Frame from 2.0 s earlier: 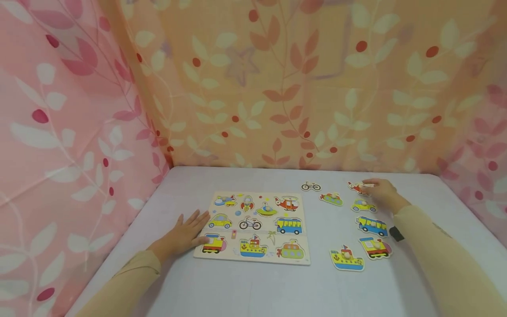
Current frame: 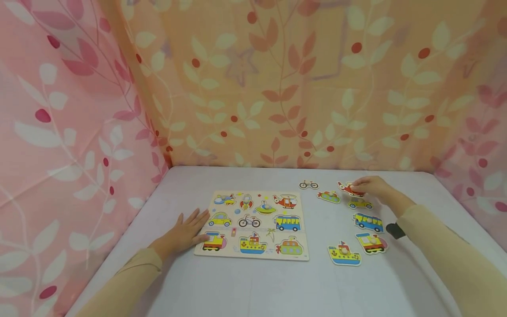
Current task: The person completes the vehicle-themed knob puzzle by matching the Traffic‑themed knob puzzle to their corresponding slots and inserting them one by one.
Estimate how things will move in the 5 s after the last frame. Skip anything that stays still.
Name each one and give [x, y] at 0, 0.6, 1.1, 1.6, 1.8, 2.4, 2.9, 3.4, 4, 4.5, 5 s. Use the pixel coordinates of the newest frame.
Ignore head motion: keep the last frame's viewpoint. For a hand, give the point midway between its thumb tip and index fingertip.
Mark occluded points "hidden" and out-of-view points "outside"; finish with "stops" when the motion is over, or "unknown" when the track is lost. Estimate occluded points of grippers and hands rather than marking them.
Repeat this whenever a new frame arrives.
red helicopter puzzle piece: [352, 189] [340, 192] [323, 196] [304, 200] [298, 202] [287, 203] stops
right hand: [352, 187] [339, 190] [322, 196] [303, 198] [296, 199] [286, 200] [284, 200] [286, 198] [305, 190] [318, 194] [342, 198]

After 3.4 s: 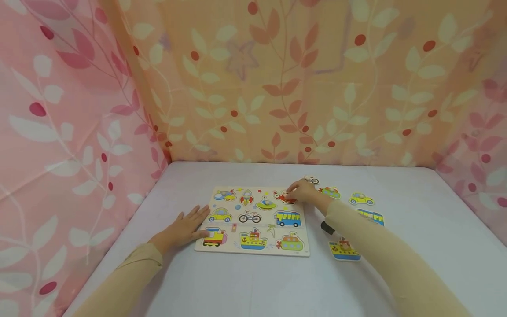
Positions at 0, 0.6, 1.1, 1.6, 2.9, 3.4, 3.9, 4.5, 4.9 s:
right hand: [286, 195] [306, 187] [319, 190] [344, 194] [366, 195] [366, 195] [361, 198] stops

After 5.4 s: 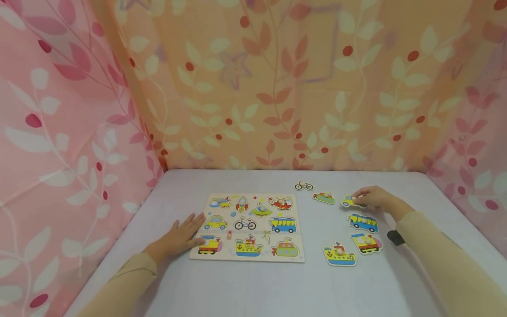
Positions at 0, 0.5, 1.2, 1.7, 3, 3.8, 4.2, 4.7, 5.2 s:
yellow car puzzle piece: [353, 203] [340, 201] [327, 201] [313, 205] [268, 211] [252, 215] [241, 218] [230, 220] [217, 220]
right hand: [353, 202] [342, 201] [326, 202] [310, 204] [276, 212] [251, 215] [242, 218] [229, 219] [218, 220]

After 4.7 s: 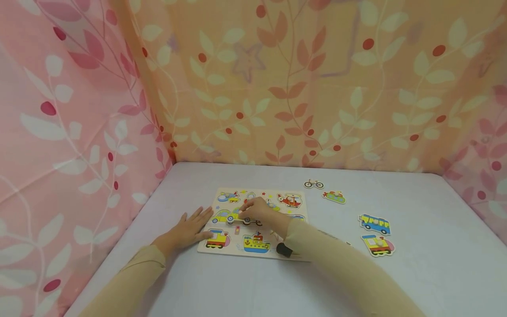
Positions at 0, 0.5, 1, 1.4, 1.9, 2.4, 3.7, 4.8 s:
yellow car puzzle piece: [238, 216] [225, 216] stops
right hand: [237, 214] [226, 215] [222, 216] [222, 218] [223, 218] [240, 204] [310, 191] [314, 182]

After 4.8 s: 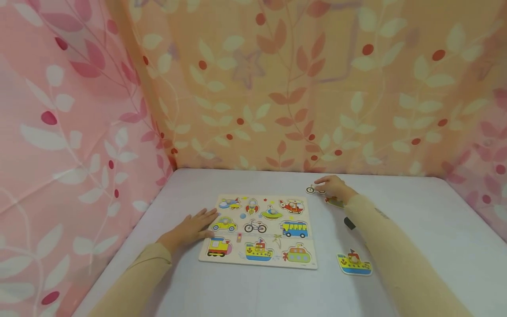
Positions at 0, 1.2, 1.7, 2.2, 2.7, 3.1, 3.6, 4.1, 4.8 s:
bicycle puzzle piece: [316, 189] [319, 188] [319, 187] [315, 192] [304, 199] [292, 206] [278, 212] [267, 218] [257, 225]
right hand: [315, 186] [316, 187] [315, 187] [312, 190] [302, 197] [289, 205] [274, 211] [264, 217] [254, 224]

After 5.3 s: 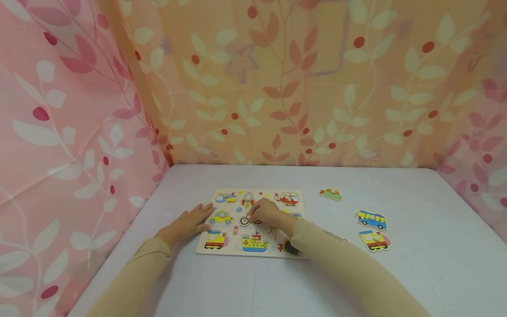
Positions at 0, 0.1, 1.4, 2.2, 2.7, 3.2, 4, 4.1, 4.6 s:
right hand: [247, 220] [247, 220] [287, 205] [318, 207] [336, 209] [355, 211] [370, 216] stops

